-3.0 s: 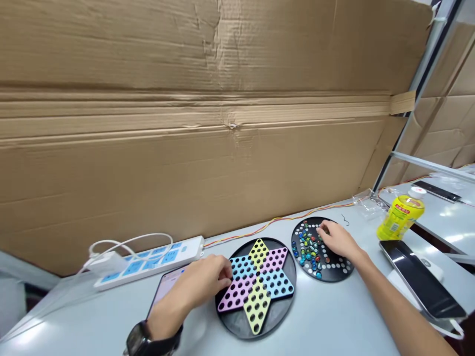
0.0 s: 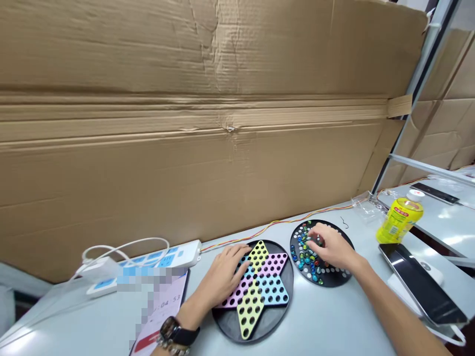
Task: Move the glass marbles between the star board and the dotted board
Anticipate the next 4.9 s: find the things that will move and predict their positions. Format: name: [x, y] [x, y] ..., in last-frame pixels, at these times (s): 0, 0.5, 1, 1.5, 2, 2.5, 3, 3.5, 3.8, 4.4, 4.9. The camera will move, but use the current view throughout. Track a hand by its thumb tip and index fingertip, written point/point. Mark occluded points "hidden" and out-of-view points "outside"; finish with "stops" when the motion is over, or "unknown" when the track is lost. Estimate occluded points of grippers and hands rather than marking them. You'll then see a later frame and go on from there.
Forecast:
handful of light blue glass marbles: hidden hidden hidden hidden hidden [320, 258] [315, 274] [312, 243] [322, 240] [307, 253] hidden
left hand: [250, 261]/[252, 250] [258, 269]/[258, 245] stops
right hand: [309, 243]/[309, 242] [297, 263]/[292, 251] [281, 288]/[274, 262] [272, 316]/[261, 277] [314, 233]/[307, 232] [322, 270]/[320, 266] [322, 281]/[312, 281] [310, 248]/[310, 247] [314, 233]/[316, 234] [306, 254]/[310, 255] [305, 234]/[315, 244]

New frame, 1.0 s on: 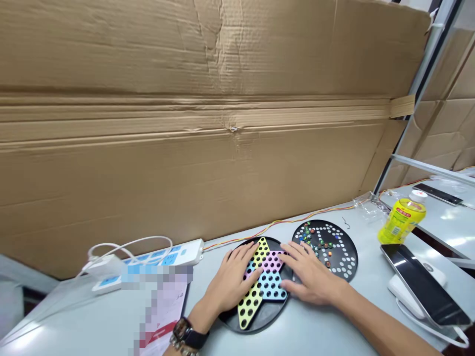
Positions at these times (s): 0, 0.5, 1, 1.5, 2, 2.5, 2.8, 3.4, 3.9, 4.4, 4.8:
handful of light blue glass marbles: hidden hidden hidden [322, 258] [316, 274] [314, 243] [323, 240] [309, 253] hidden hidden hidden
right hand: [283, 288]/[275, 261] [274, 315]/[263, 276] [316, 233]/[308, 232] [324, 270]/[321, 266] [324, 281]/[313, 281] [312, 248]/[312, 247] [316, 233]/[318, 234] [308, 253]/[312, 255] [307, 233]/[317, 244] [310, 257]/[303, 261] [318, 263]/[306, 264]

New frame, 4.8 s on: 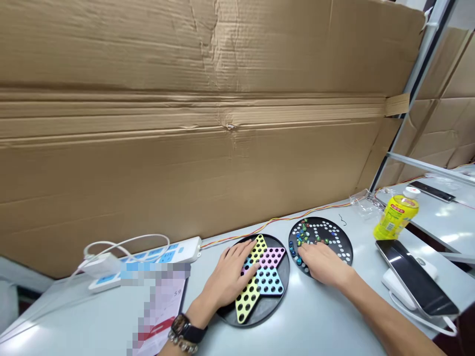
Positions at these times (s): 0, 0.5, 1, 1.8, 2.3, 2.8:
handful of light blue glass marbles: hidden hidden [313, 232] [314, 244] [321, 231] hidden
left hand: [257, 263]/[257, 242] [256, 263]/[257, 243] [301, 265]/[302, 264] [310, 241]/[316, 244] [292, 251]/[296, 251] [296, 229]/[299, 227]
right hand: [314, 260]/[303, 260] [307, 253]/[299, 257] [309, 223]/[308, 227] [306, 229]/[308, 235] [319, 224]/[320, 225] unknown

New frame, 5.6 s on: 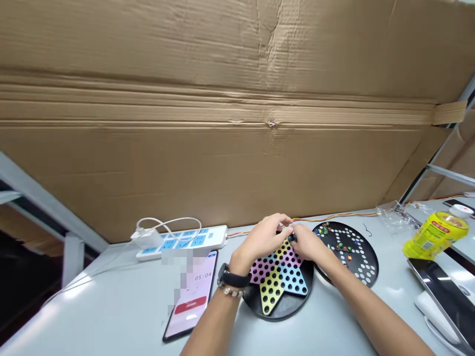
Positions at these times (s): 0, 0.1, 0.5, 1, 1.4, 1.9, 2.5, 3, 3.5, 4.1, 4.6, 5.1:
handful of reddish-brown glass marbles: hidden hidden hidden hidden hidden hidden [340, 226] [347, 242] [345, 241] [338, 242] [345, 236] [353, 229]
left hand: [294, 229]/[296, 226] [289, 230]/[291, 229] [287, 239]/[294, 241] [287, 236]/[292, 239] [284, 235]/[290, 237] [290, 241]/[297, 240] [291, 242]/[297, 240] [292, 242]/[297, 241] [292, 242]/[297, 240] [293, 242]/[296, 240] [293, 242]/[297, 240] [301, 244]/[308, 242]
right hand: [294, 242]/[285, 234] [297, 242]/[287, 236] [301, 242]/[296, 240] [309, 269]/[307, 272] [292, 242]/[289, 242] [296, 248]/[293, 245] [341, 227]/[335, 227] [349, 253]/[340, 245] [347, 250]/[336, 242] [336, 251]/[334, 250] [344, 247]/[346, 244] [348, 218]/[348, 224]

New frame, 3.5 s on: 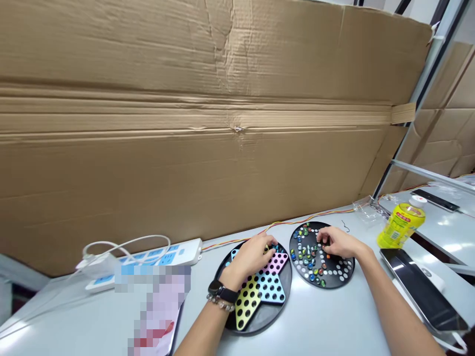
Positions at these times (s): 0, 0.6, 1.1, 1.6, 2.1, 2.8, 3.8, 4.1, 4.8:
handful of reddish-brown glass marbles: [325, 241] [317, 243] [323, 236] [329, 229] [327, 226] hidden [326, 232] hidden hidden
left hand: [272, 250]/[277, 246] [272, 249]/[277, 247] [273, 249]/[277, 247] [281, 250]/[288, 248] [325, 268]/[325, 271] [306, 237]/[315, 230] [309, 229]/[307, 226] [308, 232]/[304, 224] [314, 240]/[323, 234]
right hand: [327, 249]/[317, 243] [316, 253]/[313, 252] [325, 247]/[326, 244] [324, 219]/[325, 225] [323, 212]/[323, 219] [301, 228]/[303, 233] [327, 213]/[324, 218] unknown

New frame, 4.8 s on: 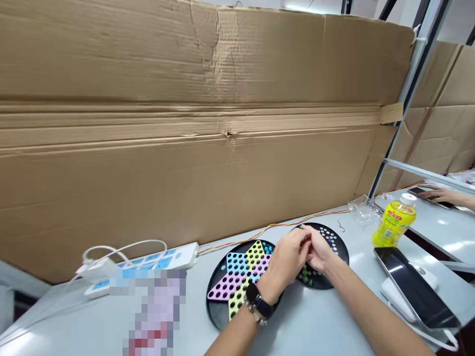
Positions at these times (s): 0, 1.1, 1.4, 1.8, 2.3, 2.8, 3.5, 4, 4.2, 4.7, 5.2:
left hand: [307, 241]/[316, 235] [268, 239]/[273, 242] [270, 242]/[274, 246] [266, 289]/[270, 291] [279, 290]/[280, 290] [280, 289]/[284, 289] stops
right hand: [299, 224]/[302, 234] [283, 278]/[278, 278] [283, 278]/[278, 277] [286, 280]/[278, 277] [283, 268]/[277, 260] [295, 245]/[288, 248] [320, 253]/[313, 249] [305, 249]/[296, 244] [303, 250]/[292, 246] [302, 247]/[296, 244] [299, 231]/[298, 234]

